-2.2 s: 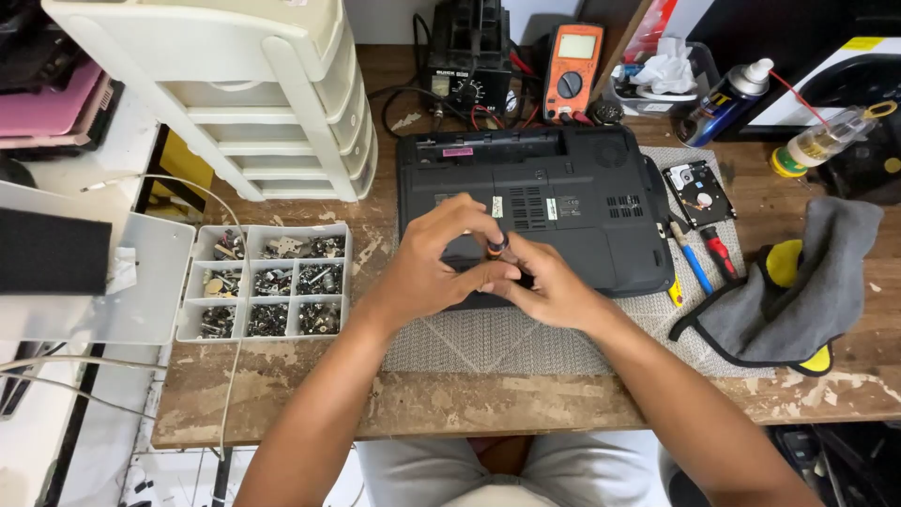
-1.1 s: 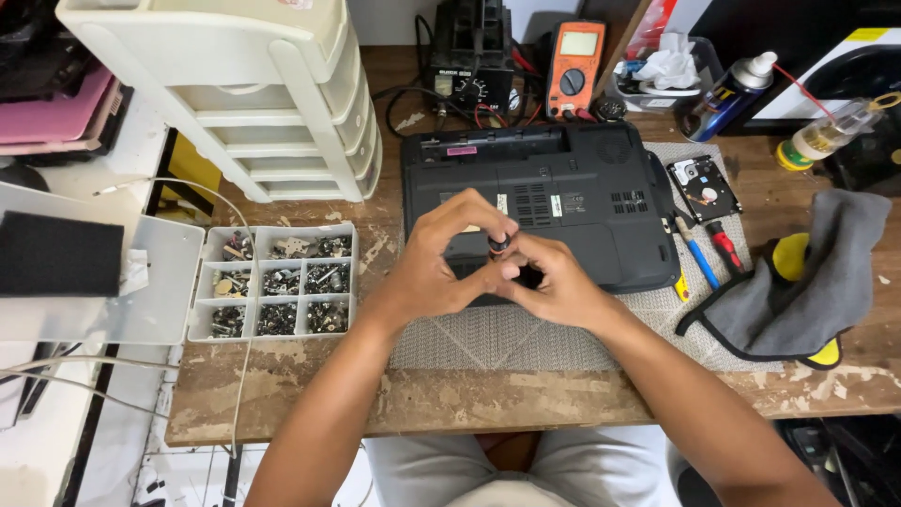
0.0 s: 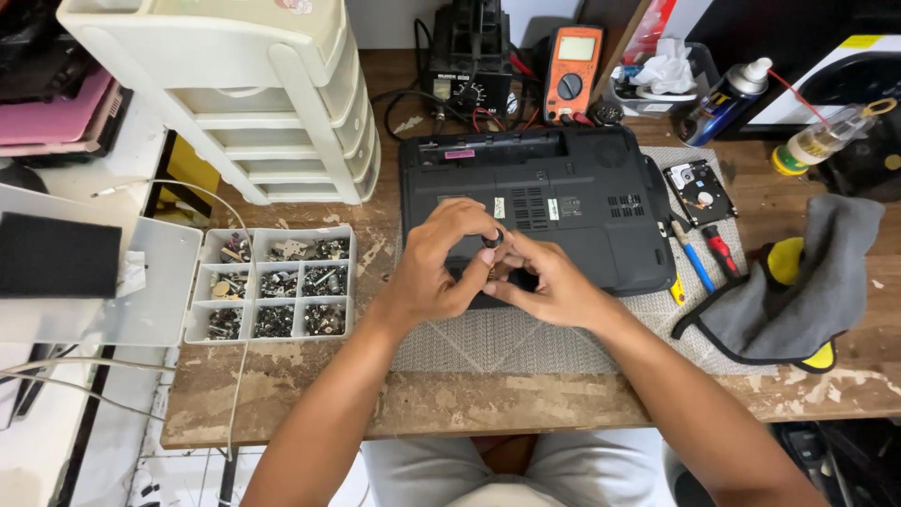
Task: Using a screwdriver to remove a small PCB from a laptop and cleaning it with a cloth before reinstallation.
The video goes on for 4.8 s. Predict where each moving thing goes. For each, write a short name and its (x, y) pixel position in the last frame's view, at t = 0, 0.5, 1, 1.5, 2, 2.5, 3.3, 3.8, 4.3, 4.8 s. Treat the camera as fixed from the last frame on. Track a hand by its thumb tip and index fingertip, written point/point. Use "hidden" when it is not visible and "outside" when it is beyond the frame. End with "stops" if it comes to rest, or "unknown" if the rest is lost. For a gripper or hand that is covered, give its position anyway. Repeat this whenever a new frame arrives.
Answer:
left hand: (493, 248)/(499, 241) (491, 245)/(498, 222) (487, 239)/(495, 223) (511, 248)/(506, 235) (516, 253)/(511, 246) (510, 253)/(509, 248) (510, 249)/(510, 243) (498, 249)/(508, 241) (491, 254)/(506, 248) (489, 255)/(502, 242)
right hand: (488, 286)/(476, 251) (490, 278)/(481, 266) (482, 284)/(483, 270) (485, 284)/(494, 276) (485, 288)/(488, 267) stops

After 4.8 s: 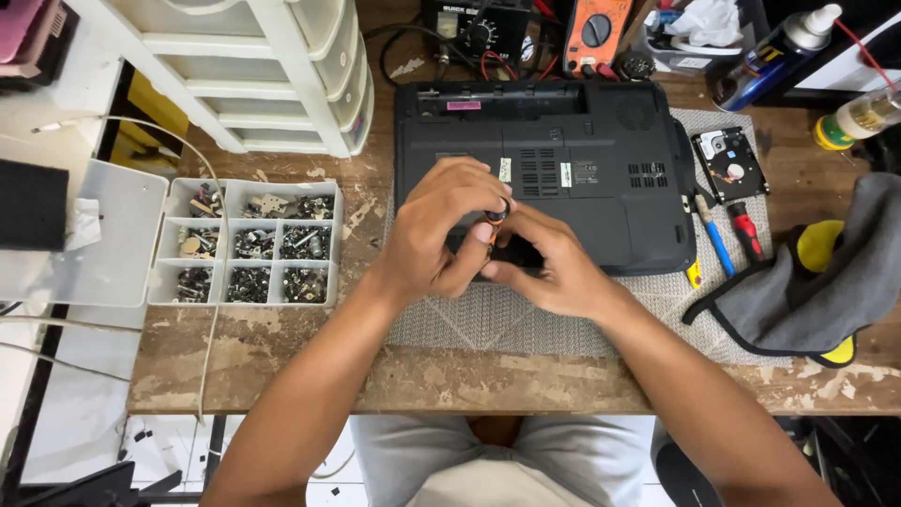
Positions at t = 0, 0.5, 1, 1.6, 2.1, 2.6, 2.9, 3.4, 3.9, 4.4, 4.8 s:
orange and black screwdriver: (493, 225) (491, 228) (492, 230) (491, 228) (500, 216) (486, 241) (513, 218) (503, 226) (500, 209) (493, 209) (489, 201)
left hand: (490, 226)/(507, 211) (486, 225)/(503, 212) (487, 228)/(505, 212) (486, 228)/(509, 203) (494, 215)/(512, 205) (512, 202)/(505, 212) (510, 207)/(504, 181) (507, 211)/(517, 184) (514, 208)/(510, 197) (509, 205)/(511, 193) (512, 195)/(504, 177)
right hand: (485, 266)/(485, 239) (480, 259)/(492, 241) (484, 256)/(490, 234) (496, 250)/(483, 234) (504, 240)/(492, 232) (492, 247)/(489, 230) (512, 234)/(516, 209) (502, 241)/(500, 220) (490, 246)/(486, 243) (486, 245)/(483, 235) (495, 238)/(488, 225)

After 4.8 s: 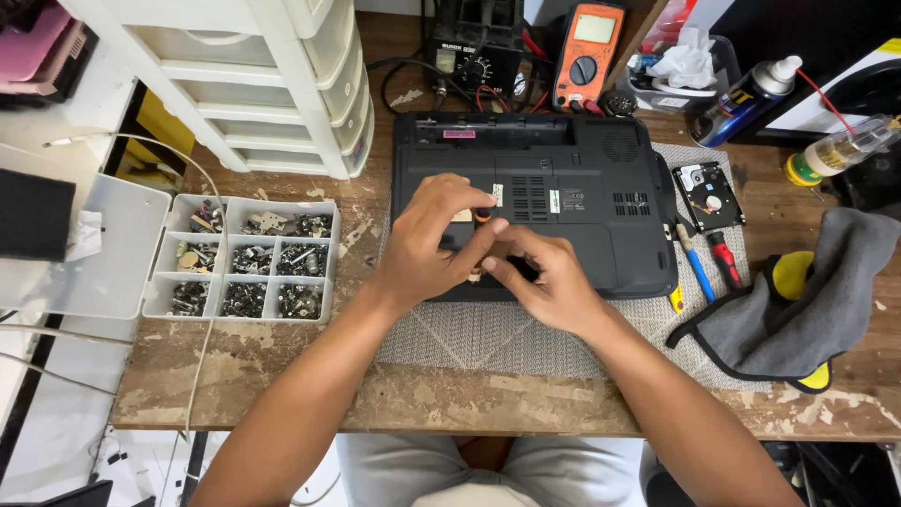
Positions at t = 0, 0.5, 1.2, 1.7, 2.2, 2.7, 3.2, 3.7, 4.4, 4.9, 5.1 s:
orange and black screwdriver: (481, 225) (495, 223) (493, 227) (559, 198) (520, 222) (408, 238) (358, 268) (376, 260) (347, 261) (373, 256) (376, 257)
left hand: (503, 220)/(496, 203) (518, 233)/(514, 200) (509, 232)/(511, 208) (469, 214)/(467, 216) (425, 250)/(430, 249) (410, 210)/(417, 210) (337, 162)/(396, 224) (326, 233)/(408, 225) (351, 282)/(388, 216) (360, 257)/(387, 243) (363, 253)/(376, 260)
right hand: (487, 260)/(480, 247) (483, 263)/(482, 246) (475, 270)/(484, 254) (552, 204)/(612, 157) (524, 217)/(569, 181) (414, 251)/(411, 226) (363, 274)/(309, 265) (378, 271)/(331, 250) (345, 274)/(284, 249) (387, 261)/(336, 204) (445, 279)/(422, 231)

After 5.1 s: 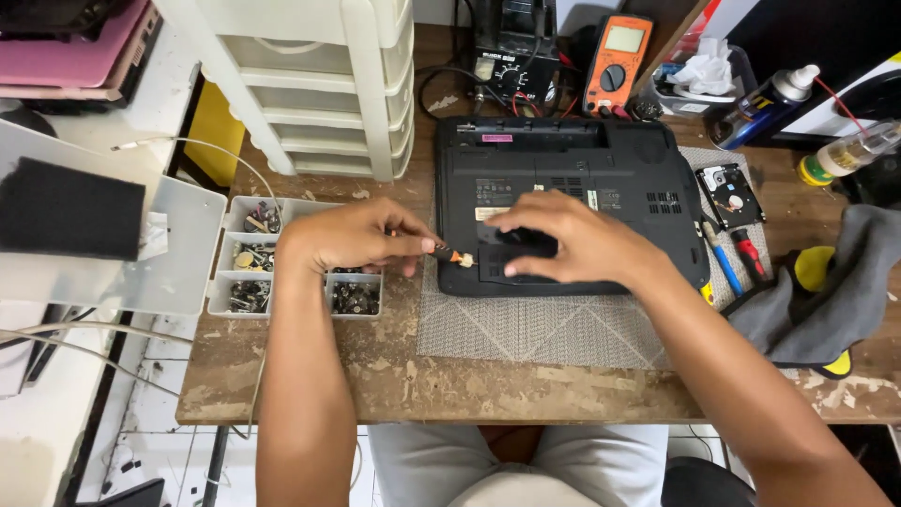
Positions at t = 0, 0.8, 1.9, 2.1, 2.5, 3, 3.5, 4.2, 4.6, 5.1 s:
orange and black screwdriver: (441, 252) (439, 263) (453, 217) (468, 210) (487, 206) (530, 212) (532, 202) (517, 208) stops
small laptop cover panel with silver grid lining: (501, 263) (508, 264) (512, 261) (554, 245) (587, 224) (587, 230) (593, 229) (594, 229) (588, 236) (613, 212)
left hand: (431, 247)/(439, 255) (425, 268)/(431, 267) (455, 224)/(459, 220) (472, 223)/(477, 206) (496, 212)/(502, 196) (541, 219)/(548, 199) (527, 215)/(546, 195) (506, 219)/(528, 199) (520, 218)/(531, 197) (586, 223)/(570, 176)
right hand: (505, 273)/(485, 227) (501, 291)/(501, 248) (499, 277)/(497, 237) (536, 238)/(525, 207) (597, 205)/(595, 184) (603, 198)/(605, 180) (623, 197)/(626, 185) (583, 254)/(593, 210) (586, 256)/(590, 216) (602, 229)/(627, 188)

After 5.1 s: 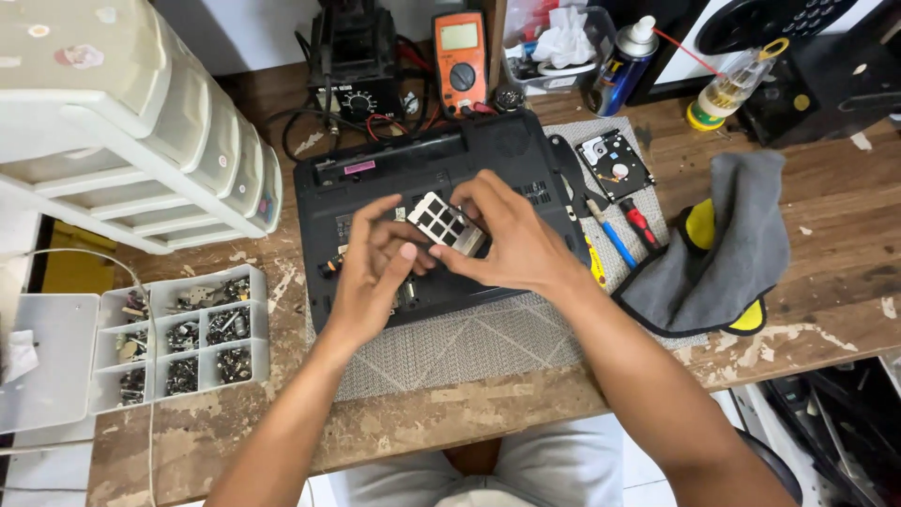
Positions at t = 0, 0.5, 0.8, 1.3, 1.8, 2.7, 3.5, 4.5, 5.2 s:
small laptop cover panel with silver grid lining: (446, 227) (476, 223) (493, 229) (496, 228) (497, 231) (497, 229) (496, 234) (496, 228) (495, 223)
small yellow-handled brush: (594, 262) (594, 262) (594, 262) (595, 256) (607, 240) (542, 180) (529, 199) (551, 199) (535, 197)
left hand: (407, 250)/(398, 201) (476, 212)/(486, 192) (500, 223)/(503, 206) (509, 238)/(507, 203) (511, 238)/(513, 207) (508, 232)/(517, 201) (511, 232)/(526, 219) (508, 227)/(521, 222) (508, 227)/(515, 214)
right hand: (438, 248)/(452, 201) (477, 247)/(487, 207) (579, 199)/(580, 191) (592, 227)/(582, 204) (602, 226)/(587, 210) (556, 184)/(540, 179) (539, 201)/(536, 210) (547, 193)/(553, 199) (542, 199)/(561, 221)

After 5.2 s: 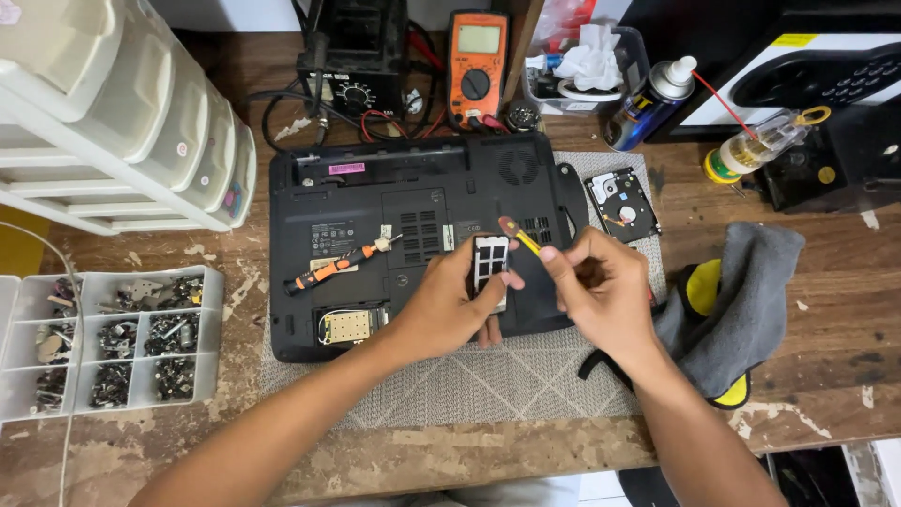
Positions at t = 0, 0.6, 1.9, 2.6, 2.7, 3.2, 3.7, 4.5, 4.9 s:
small laptop cover panel with silver grid lining: (490, 272) (486, 269) (495, 280) (488, 264) (488, 263) (477, 253) (476, 245) (486, 247) (491, 258)
small yellow-handled brush: (538, 251) (538, 257) (538, 263) (548, 257) (541, 261) (534, 272) (544, 265) (571, 242) (588, 254)
left hand: (503, 280)/(513, 266) (499, 275)/(513, 255) (507, 289)/(518, 240) (500, 277)/(508, 220) (500, 276)/(508, 220) (456, 232)/(488, 203) (472, 247)/(496, 211) (487, 264)/(487, 220) (490, 275)/(499, 231)
right hand: (545, 252)/(562, 280) (539, 254)/(561, 277) (532, 257)/(554, 278) (550, 247)/(567, 274) (537, 254)/(555, 275) (533, 267)/(560, 287) (546, 261)/(563, 280) (572, 238)/(574, 240) (588, 250)/(591, 255)

